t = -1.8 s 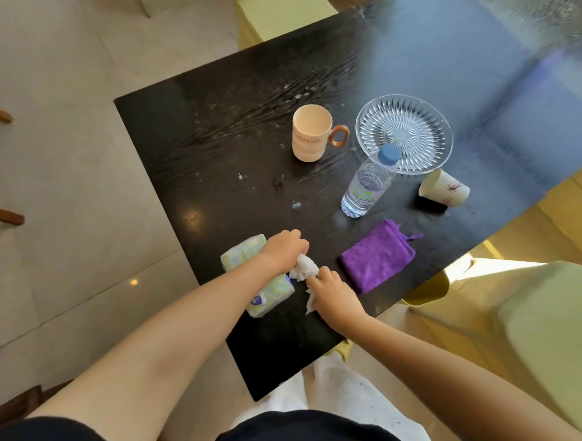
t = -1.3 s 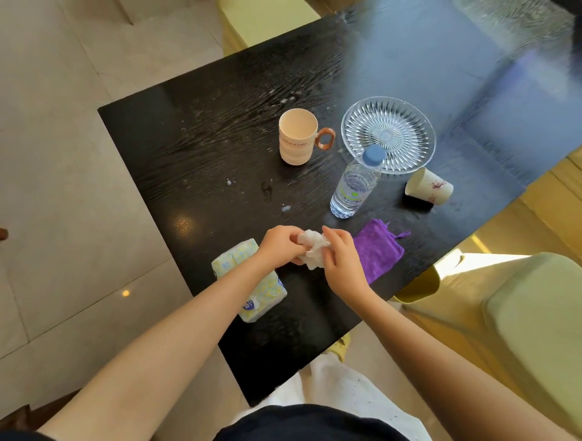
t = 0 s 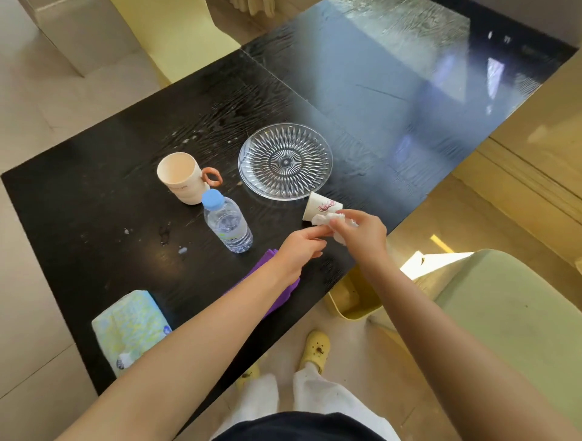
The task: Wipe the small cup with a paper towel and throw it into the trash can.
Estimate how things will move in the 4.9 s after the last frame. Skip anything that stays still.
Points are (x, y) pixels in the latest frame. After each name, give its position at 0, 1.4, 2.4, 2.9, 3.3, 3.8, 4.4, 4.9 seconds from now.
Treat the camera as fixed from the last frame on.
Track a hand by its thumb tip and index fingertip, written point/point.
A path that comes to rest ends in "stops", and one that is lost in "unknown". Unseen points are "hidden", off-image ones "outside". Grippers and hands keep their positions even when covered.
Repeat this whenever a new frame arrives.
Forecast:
small white paper cup: (321, 207) (329, 222) (349, 230) (344, 236) (363, 239) (409, 261) (382, 303) (361, 311)
left hand: (324, 244)/(334, 227) (328, 236)/(320, 218) (347, 246)/(346, 223) (340, 245)/(342, 229) (357, 236)/(356, 231) (374, 244)/(376, 230) (375, 260)/(376, 237) (368, 261)/(370, 238)
right hand: (335, 216)/(337, 209) (338, 231)/(330, 213) (350, 260)/(332, 243) (345, 251)/(330, 235) (364, 237)/(362, 214) (409, 265)/(410, 256) (376, 312)/(385, 303) (352, 306)/(364, 294)

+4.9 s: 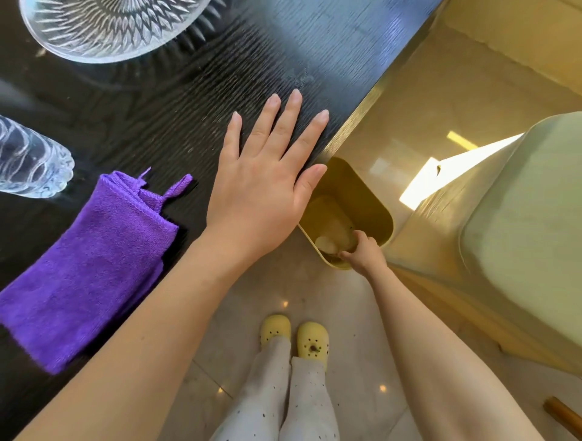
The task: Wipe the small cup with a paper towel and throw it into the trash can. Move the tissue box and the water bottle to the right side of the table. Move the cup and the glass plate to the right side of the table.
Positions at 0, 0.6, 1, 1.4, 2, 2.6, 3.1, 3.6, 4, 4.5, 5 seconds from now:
clear water bottle with blue cap: (30, 159) (30, 159) (30, 159) (30, 159) (20, 128) outside outside hidden outside outside outside
left hand: (317, 161)/(318, 107) (310, 193)/(310, 147) (240, 198)/(236, 135) outside outside outside outside unknown
right hand: (336, 250)/(354, 230) (343, 245)/(352, 202) (342, 168)/(344, 132) (81, 188)/(125, 107) outside outside unknown

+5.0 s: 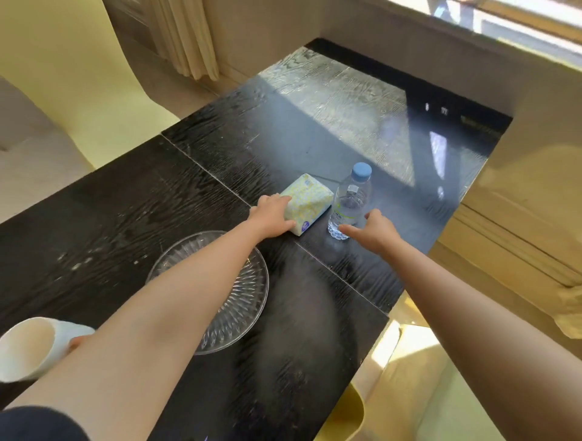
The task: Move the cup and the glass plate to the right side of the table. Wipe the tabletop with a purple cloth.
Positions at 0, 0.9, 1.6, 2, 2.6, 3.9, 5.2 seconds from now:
green soft tissue pack: (306, 204) (273, 224) stops
cream mug with orange handle: (38, 349) (38, 349) (32, 366) (66, 339) (218, 264) (295, 228) (295, 228)
patterned glass plate: (216, 293) (208, 286) (195, 298) (214, 305) (328, 322) (385, 339) outside
left hand: (296, 222)/(289, 197) (124, 386)/(126, 384) (39, 395)/outside (72, 368)/(8, 351) (238, 297)/(194, 264) (246, 365)/(239, 348) outside
right hand: (340, 226)/(363, 218) (239, 330)/(256, 319) (244, 308)/(240, 313) (267, 303)/(263, 309) (382, 330)/(381, 338) (396, 340)/(410, 325) outside

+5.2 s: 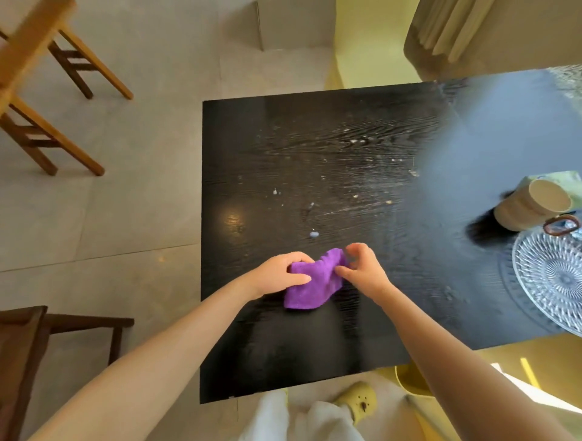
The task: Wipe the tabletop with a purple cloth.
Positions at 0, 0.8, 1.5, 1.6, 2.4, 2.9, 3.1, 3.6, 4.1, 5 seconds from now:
purple cloth: (315, 280) (305, 237) (297, 192) (292, 184) (291, 231) (279, 172) (278, 169) (279, 202) (306, 240) (267, 170)
left hand: (311, 276)/(318, 268) (240, 208)/(238, 190) (244, 208)/(234, 192) (243, 209)/(233, 193) (237, 212)/(231, 196) (238, 211)/(231, 195) (238, 209)/(230, 192) (232, 210)/(226, 195) (236, 213)/(229, 196) (234, 208)/(227, 191)
right hand: (336, 271)/(342, 253) (295, 250)/(285, 229) (284, 197)/(278, 181) (281, 186)/(276, 171) (281, 249)/(271, 232) (273, 168)/(269, 160) (259, 171)/(256, 156) (264, 211)/(256, 202) (291, 253)/(281, 241) (250, 170)/(248, 165)

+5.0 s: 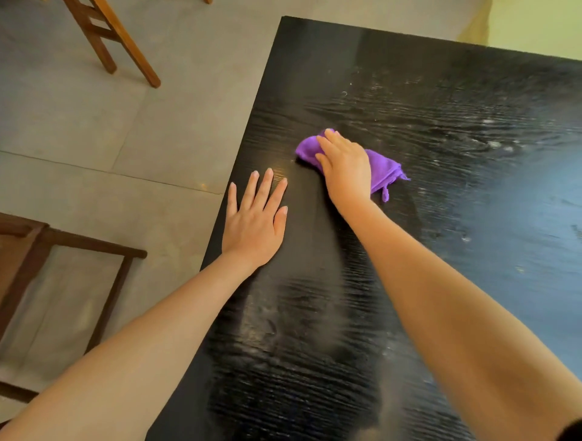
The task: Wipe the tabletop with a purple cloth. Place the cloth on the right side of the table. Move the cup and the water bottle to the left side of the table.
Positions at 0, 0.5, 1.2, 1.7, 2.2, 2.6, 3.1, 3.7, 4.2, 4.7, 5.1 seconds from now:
purple cloth: (349, 162) (343, 276) (340, 299) (551, 365) outside outside outside outside outside outside outside
left hand: (281, 207)/(279, 177) (280, 211)/(276, 182) (339, 293)/(339, 274) outside unknown
right hand: (324, 154)/(323, 144) (309, 289)/(308, 258) (360, 315)/(373, 308) outside unknown

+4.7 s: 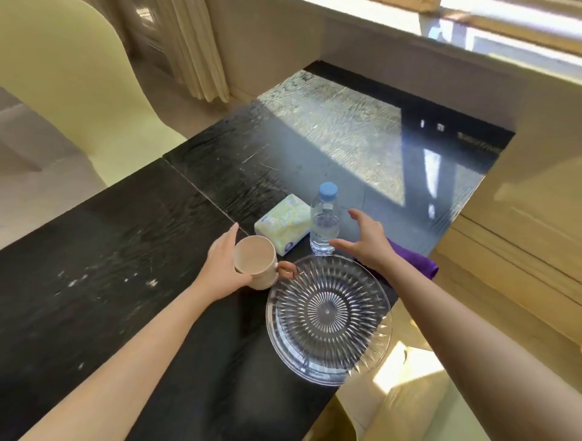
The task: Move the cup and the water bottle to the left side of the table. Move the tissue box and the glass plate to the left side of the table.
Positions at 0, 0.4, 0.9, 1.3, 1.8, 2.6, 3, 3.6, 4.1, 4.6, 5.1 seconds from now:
clear water bottle with blue cap: (325, 220) (317, 217) (307, 207) (225, 232) (10, 391) outside outside outside outside outside outside
cream mug with orange handle: (256, 262) (256, 258) (220, 263) (143, 299) outside outside outside outside outside outside outside
left hand: (254, 276)/(235, 225) (261, 279)/(238, 235) (227, 281)/(198, 245) (155, 320)/(101, 284) outside outside outside outside outside outside outside
right hand: (330, 240)/(350, 211) (303, 222)/(326, 202) (293, 209)/(315, 193) (210, 239)/(234, 210) outside/(24, 337) outside outside outside outside outside outside

